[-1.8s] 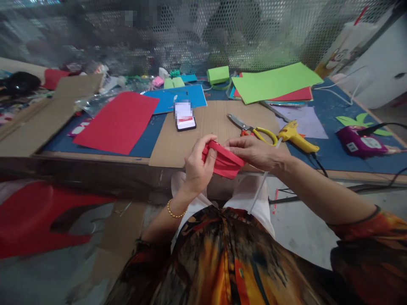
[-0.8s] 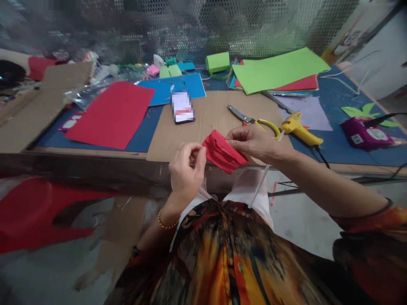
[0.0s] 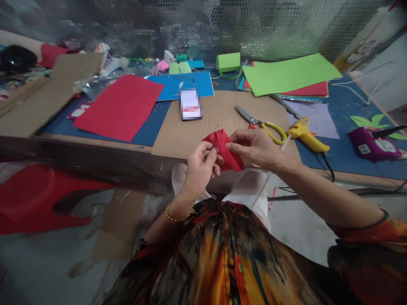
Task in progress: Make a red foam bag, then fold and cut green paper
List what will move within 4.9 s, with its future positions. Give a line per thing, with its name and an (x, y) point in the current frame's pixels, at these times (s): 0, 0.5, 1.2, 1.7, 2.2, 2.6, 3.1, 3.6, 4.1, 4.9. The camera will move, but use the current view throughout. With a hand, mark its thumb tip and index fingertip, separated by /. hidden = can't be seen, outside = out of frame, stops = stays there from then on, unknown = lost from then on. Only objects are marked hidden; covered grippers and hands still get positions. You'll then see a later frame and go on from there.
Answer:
red foam bag: (224, 149) (230, 151) (229, 151) (233, 154) (235, 159) (237, 160) (239, 162) (235, 163) (227, 158) (233, 153)
left hand: (222, 146)/(216, 152) (228, 150)/(226, 155) (227, 153)/(223, 155) (229, 153)/(225, 157) (239, 159)/(229, 152) (240, 155)/(230, 152) (240, 159)/(235, 147) (235, 159)/(232, 158) (221, 154)/(216, 151) (231, 145)/(225, 149)
right hand: (220, 146)/(228, 150) (227, 150)/(236, 150) (225, 151)/(234, 150) (227, 151)/(240, 152) (230, 159)/(238, 155) (230, 161)/(242, 155) (231, 166)/(240, 156) (229, 166)/(238, 151) (233, 159)/(244, 164) (249, 141)/(251, 145)

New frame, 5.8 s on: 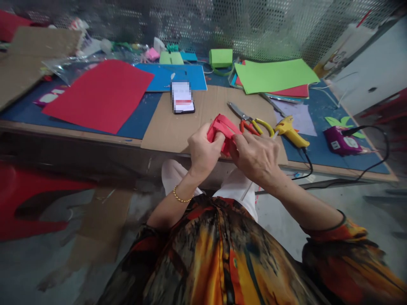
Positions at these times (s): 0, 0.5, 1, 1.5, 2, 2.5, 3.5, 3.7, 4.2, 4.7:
red foam bag: (224, 133) (221, 136) (226, 159) (230, 164) (228, 165) (221, 158) (218, 159) (218, 159) (228, 169) (231, 173)
left hand: (219, 131)/(216, 139) (215, 137)/(212, 142) (223, 155)/(216, 151) (231, 156)/(221, 156) (234, 158)/(222, 157) (227, 154)/(219, 154) (221, 154)/(215, 162) (221, 154)/(215, 164) (229, 160)/(221, 161) (233, 166)/(224, 169)
right hand: (233, 141)/(234, 148) (231, 145)/(235, 148) (230, 142)/(239, 157) (227, 154)/(229, 156) (227, 153)/(230, 157) (218, 154)/(222, 156) (229, 153)/(221, 150) (228, 155)/(217, 147) (228, 153)/(223, 158) (229, 156)/(226, 163)

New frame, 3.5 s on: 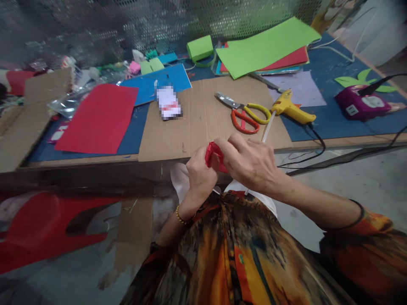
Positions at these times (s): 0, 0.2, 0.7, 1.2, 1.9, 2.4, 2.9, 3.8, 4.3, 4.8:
red foam bag: (214, 157) (214, 157) (224, 166) (227, 170) (228, 171) (221, 165) (223, 166) (216, 164) (218, 163) (207, 159)
left hand: (216, 151)/(212, 160) (216, 152)/(212, 162) (224, 157)/(217, 159) (229, 162)/(221, 166) (226, 163)/(221, 167) (216, 156)/(213, 155) (220, 157)/(217, 160) (204, 151)/(204, 157) (209, 148)/(206, 154) (209, 145)/(206, 159)
right hand: (222, 150)/(215, 147) (221, 152)/(210, 145) (218, 151)/(218, 155) (218, 154)/(222, 160) (219, 153)/(221, 158) (225, 159)/(234, 167) (217, 156)/(227, 165) (221, 160)/(233, 166) (225, 152)/(240, 164) (215, 156)/(202, 147)

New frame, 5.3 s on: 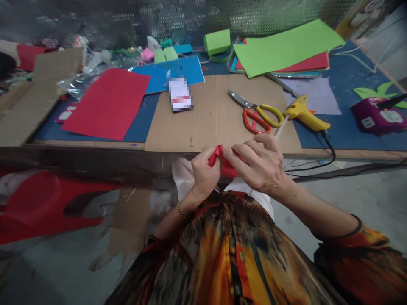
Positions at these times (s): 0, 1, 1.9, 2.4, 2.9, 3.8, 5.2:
red foam bag: (222, 161) (224, 176) (158, 40) hidden hidden hidden (183, 69)
small green bag with handles: (218, 43) (218, 43) (218, 43) (214, 46) (209, 52) (202, 44) (219, 67)
left hand: (221, 150)/(217, 164) (218, 160)/(220, 159) (146, 50)/(149, 59) unknown
right hand: (229, 155)/(221, 154) (234, 160)/(230, 164) (242, 63)/(243, 75) (209, 64)/(213, 54) (216, 31)/(221, 33) (224, 14)/(230, 30) (219, 31)/(220, 32)

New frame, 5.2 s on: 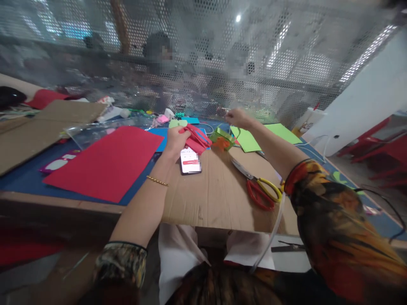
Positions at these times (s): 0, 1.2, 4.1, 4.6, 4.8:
red foam bag: (196, 138) (248, 141) (236, 149) stops
small green bag with handles: (222, 139) (233, 157) stops
left hand: (191, 132)/(188, 134) (244, 134)/(234, 131) (223, 144)/(218, 140) (224, 146)/(220, 142) (224, 142)/(222, 143)
right hand: (224, 119)/(225, 121) (282, 131)/(261, 137) unknown

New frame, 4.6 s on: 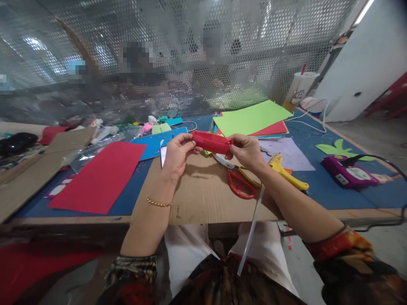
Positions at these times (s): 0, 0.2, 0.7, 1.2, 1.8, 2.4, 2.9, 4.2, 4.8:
red foam bag: (212, 142) (211, 143) (208, 150) (206, 152) (205, 138) (207, 140) (207, 141) (207, 141) (214, 141)
left hand: (197, 143)/(193, 139) (194, 139)/(195, 140) (201, 137)/(194, 146) (198, 140)/(193, 146) (199, 134)/(195, 136) (202, 138)/(199, 136) (202, 136)/(199, 136) (201, 135)/(198, 138) (199, 132)/(200, 137)

